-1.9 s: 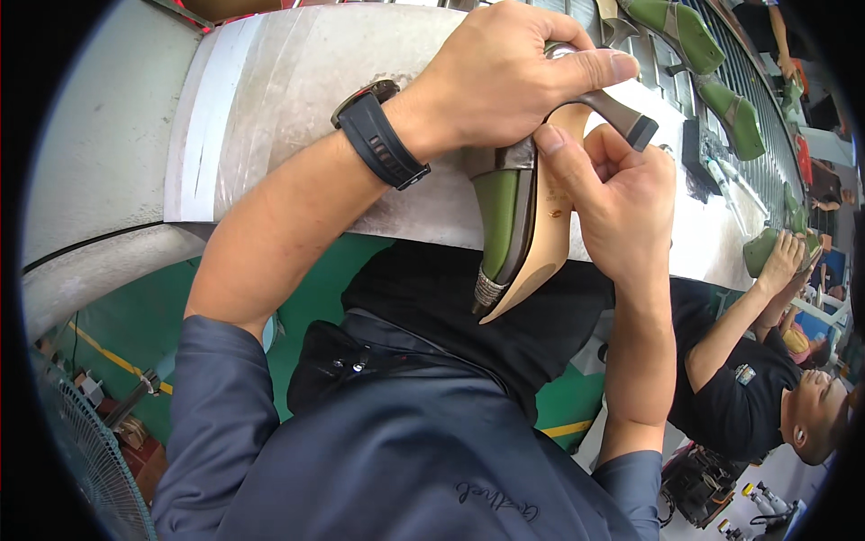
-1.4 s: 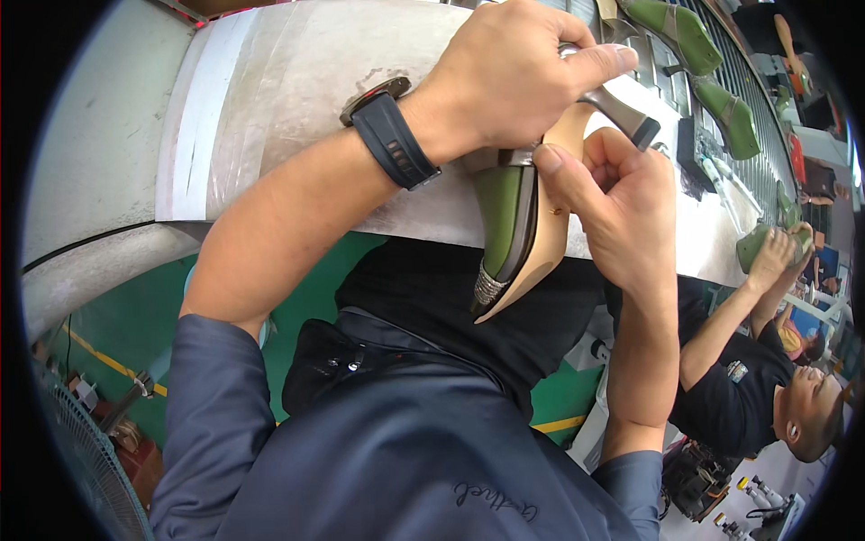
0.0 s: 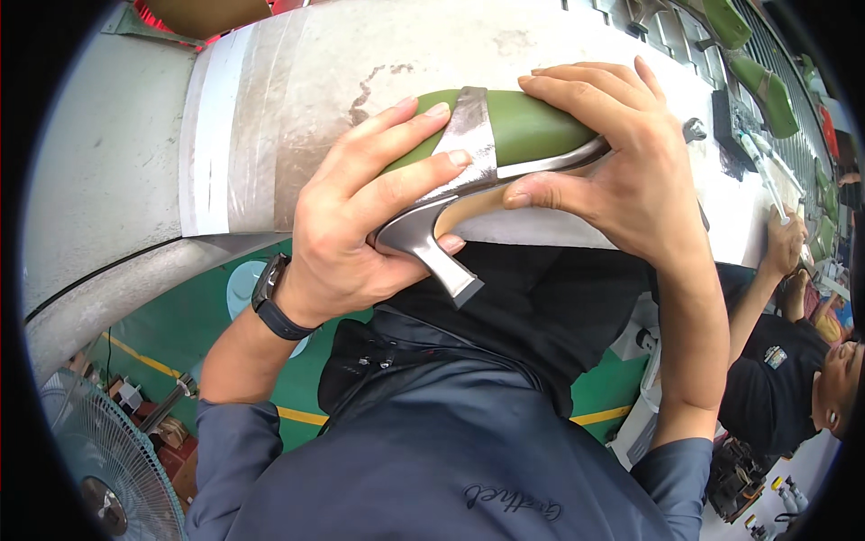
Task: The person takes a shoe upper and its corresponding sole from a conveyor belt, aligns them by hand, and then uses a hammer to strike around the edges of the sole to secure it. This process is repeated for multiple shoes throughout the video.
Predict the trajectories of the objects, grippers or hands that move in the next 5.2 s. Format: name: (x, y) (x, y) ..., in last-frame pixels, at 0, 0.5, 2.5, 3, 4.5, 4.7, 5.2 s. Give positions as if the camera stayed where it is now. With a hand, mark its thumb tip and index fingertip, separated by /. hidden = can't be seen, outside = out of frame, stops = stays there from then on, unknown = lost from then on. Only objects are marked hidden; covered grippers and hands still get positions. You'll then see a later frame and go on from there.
silver high-heeled shoe with sole on green last: (480, 160) (508, 148) (559, 140) (543, 149) (572, 234) (502, 168) (483, 161)
black cobbler's hammer: (697, 169) (697, 169) (652, 252) (639, 250) (790, 414) (641, 299) (647, 273)
left hand: (458, 237)/(458, 150) (489, 263)/(481, 143) (557, 144)/(603, 44) (590, 109)/(584, 55) (627, 317)/(725, 251) (546, 266)/(544, 202) (513, 238)/(524, 210)
right hand: (527, 182)/(544, 82) (518, 169)/(543, 63) (604, 211)/(628, 174) (557, 225)/(570, 177) (764, 434)/(764, 321) (614, 285)/(602, 253) (621, 273)/(620, 226)

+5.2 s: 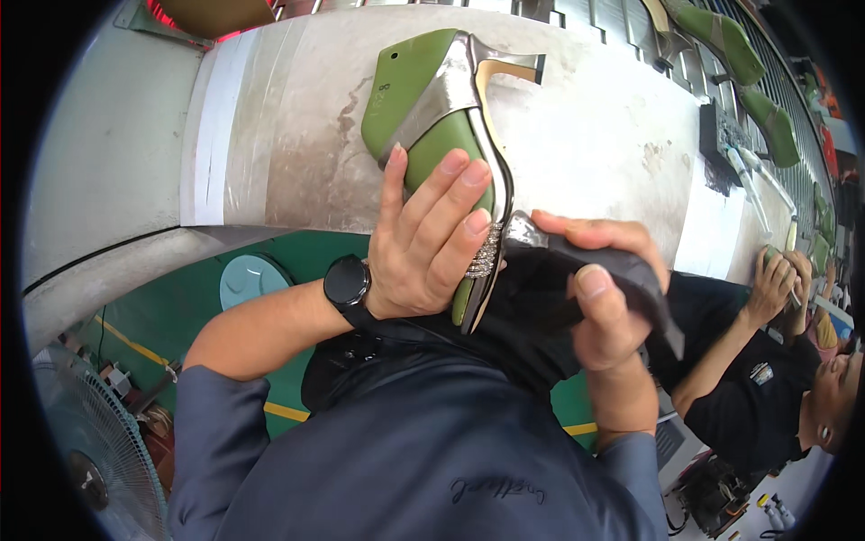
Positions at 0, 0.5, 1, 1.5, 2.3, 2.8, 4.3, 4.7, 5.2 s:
silver high-heeled shoe with sole on green last: (453, 162) (447, 158) (451, 151) (454, 151) (441, 154) (437, 155) outside stops
black cobbler's hammer: (605, 270) (565, 383) (635, 278) (643, 179) (627, 139) (708, 333) (656, 149) stops
tan sole with silver heel: hidden hidden hidden hidden hidden hidden outside (578, 52) (601, 69)
left hand: (482, 237)/(485, 207) (486, 235)/(485, 198) (486, 249)/(492, 216) (495, 263)/(501, 236) (486, 254)/(488, 221) (478, 229)/(479, 198) outside outside unknown
right hand: (581, 270)/(581, 226) (511, 359)/(516, 327) (569, 270)/(579, 216) (583, 148)/(565, 125) (553, 124)/(548, 123) (660, 325)/(659, 261) (585, 10)/(602, 3) (552, 126)/(555, 84) (597, 149)/(611, 111)

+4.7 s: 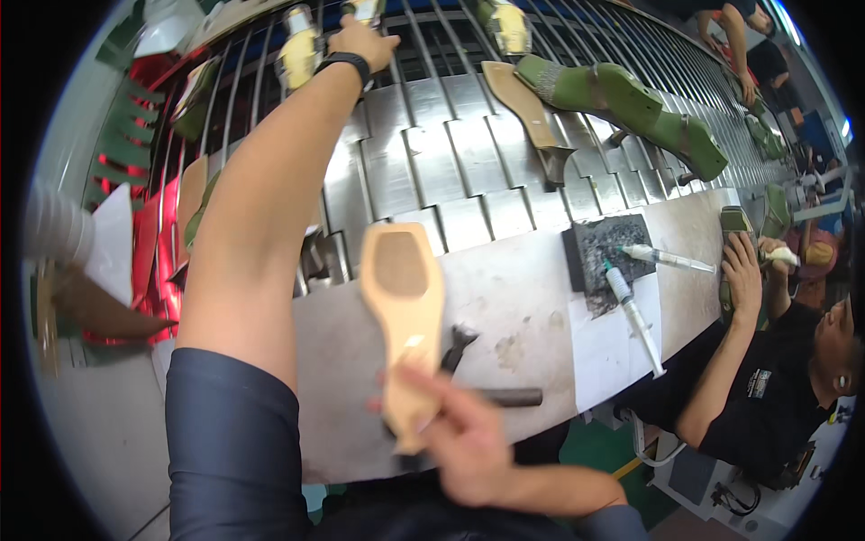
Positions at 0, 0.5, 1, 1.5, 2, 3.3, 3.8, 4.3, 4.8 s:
tan sole with silver heel: (407, 325) (428, 329) (396, 347) (482, 419) outside outside outside outside outside
silver strap shoe upper on green last: (362, 12) (352, 38) (261, 438) (286, 437) outside outside outside outside outside
left hand: (390, 34)/(347, 20) (346, 28)/(313, 14) (286, 499)/(273, 492) (300, 413)/(260, 358) outside/(238, 537) outside outside outside outside
right hand: (408, 410)/(407, 347) (459, 394)/(463, 351) (404, 373)/(419, 378) (519, 466)/(524, 448) outside/(447, 535) outside outside outside outside

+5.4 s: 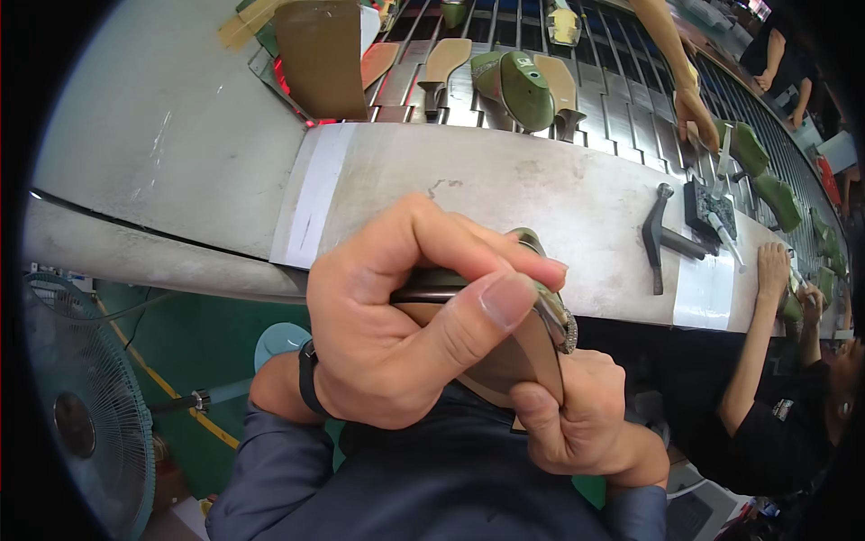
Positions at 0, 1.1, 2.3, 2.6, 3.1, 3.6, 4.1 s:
tan sole with silver heel: (500, 358) (446, 299) (540, 270) (506, 282) (481, 274) (480, 270) (522, 253)
silver strap shoe upper on green last: (514, 298) (470, 258) (519, 285) (475, 263) (456, 265) (455, 262) (491, 243)
left hand: (528, 291)/(489, 261) (360, 189)/(361, 181) (415, 163)/(475, 171) (484, 155)/(513, 181) (457, 156)/(508, 189) (464, 143)/(511, 177) (540, 134)/(545, 153)
right hand: (497, 391)/(502, 370) (482, 306)/(509, 314) (655, 299)/(646, 271) (532, 294)/(551, 232) (513, 256)/(501, 226) (513, 235)/(503, 205) (517, 229)/(542, 237)

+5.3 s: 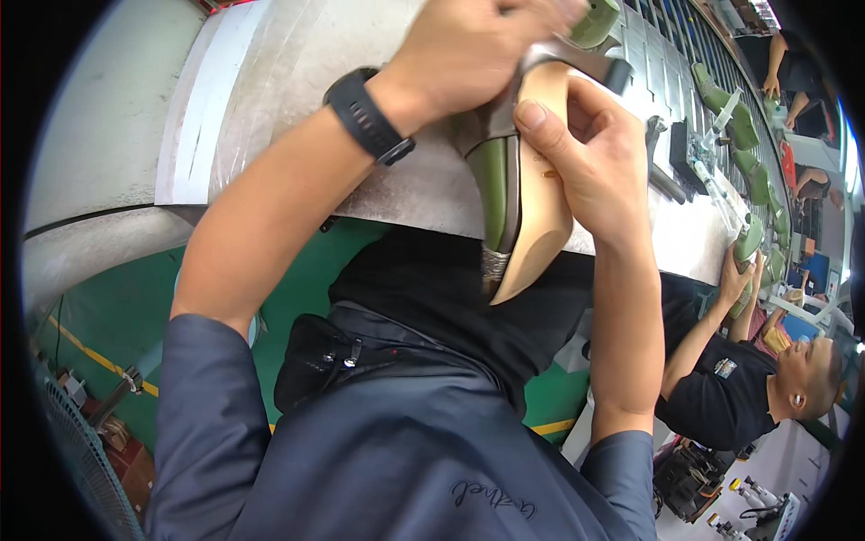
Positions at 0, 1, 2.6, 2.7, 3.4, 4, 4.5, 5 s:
black cobbler's hammer: (658, 169) (658, 169) (697, 221) (697, 216) (694, 194) (593, 286) (629, 261) (682, 169)
tan sole with silver heel: (541, 176) (482, 223) (564, 209) (564, 210) (562, 203) (544, 214) (533, 213) (548, 196)
silver strap shoe upper on green last: (495, 162) (492, 170) (553, 175) (553, 174) (541, 172) (531, 182) (522, 178) (536, 158)
left hand: outside/(547, 36) (462, 253)/(480, 181) (539, 216)/(619, 127) (538, 216)/(619, 127) (531, 214)/(613, 121) (569, 156)/(612, 104) (586, 156)/(586, 110) (575, 180)/(590, 95)
right hand: (519, 112)/(525, 92) (520, 217)/(555, 132) (643, 208)/(655, 178) (647, 201)/(654, 173) (640, 199)/(647, 165) (541, 258)/(570, 222) (567, 245)/(583, 207) (667, 134)/(650, 128)

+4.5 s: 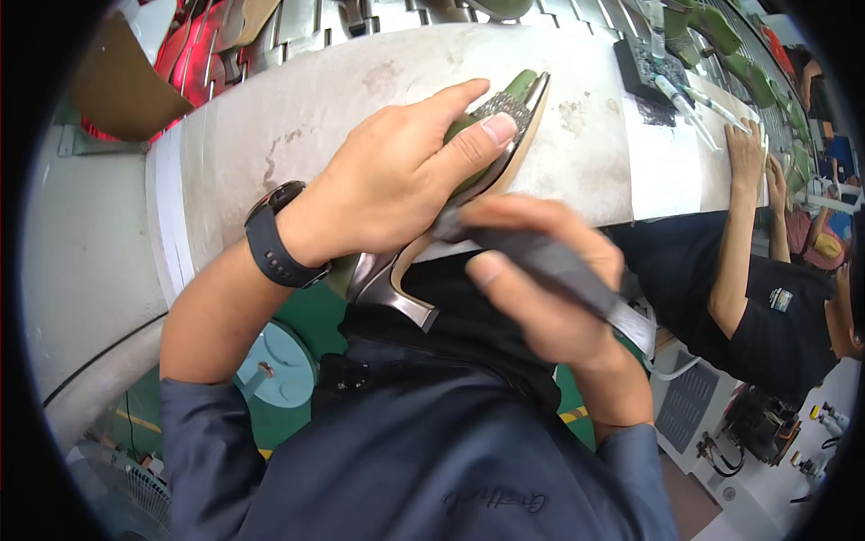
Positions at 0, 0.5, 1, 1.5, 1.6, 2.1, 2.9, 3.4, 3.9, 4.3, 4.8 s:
black cobbler's hammer: (547, 264) (620, 105) (742, 458) (722, 391) (620, 326) (532, 273) (534, 224) (503, 284) (475, 403) (530, 257) (669, 267)
tan sole with silver heel: (457, 227) (467, 203) (590, 194) (496, 378) (432, 331) (416, 197) (422, 183) (419, 188) (438, 175) (420, 182) (426, 176)
silver strap shoe upper on green last: (432, 196) (438, 169) (433, 168) (388, 298) (346, 275) (360, 195) (364, 191) (360, 194) (375, 187) (362, 183) (365, 183)
left hand: (488, 145)/(484, 88) (495, 173)/(475, 72) (567, 229)/(623, 28) (514, 362)/(536, 288) (490, 368)/(395, 334) (407, 251)/(391, 221) (419, 261)/(405, 233) (416, 257)/(398, 230) (424, 242)/(413, 207) (416, 246)/(406, 220) (422, 247)/(412, 226)
right hand: (485, 259)/(490, 210) (598, 69)/(581, 70) (731, 455)/(778, 336) (659, 400)/(658, 296) (561, 329)/(546, 266) (514, 263)/(495, 239) (510, 249)/(501, 200) (474, 322)/(482, 251) (453, 399)/(442, 371) (516, 260)/(525, 202) (704, 328)/(678, 214)

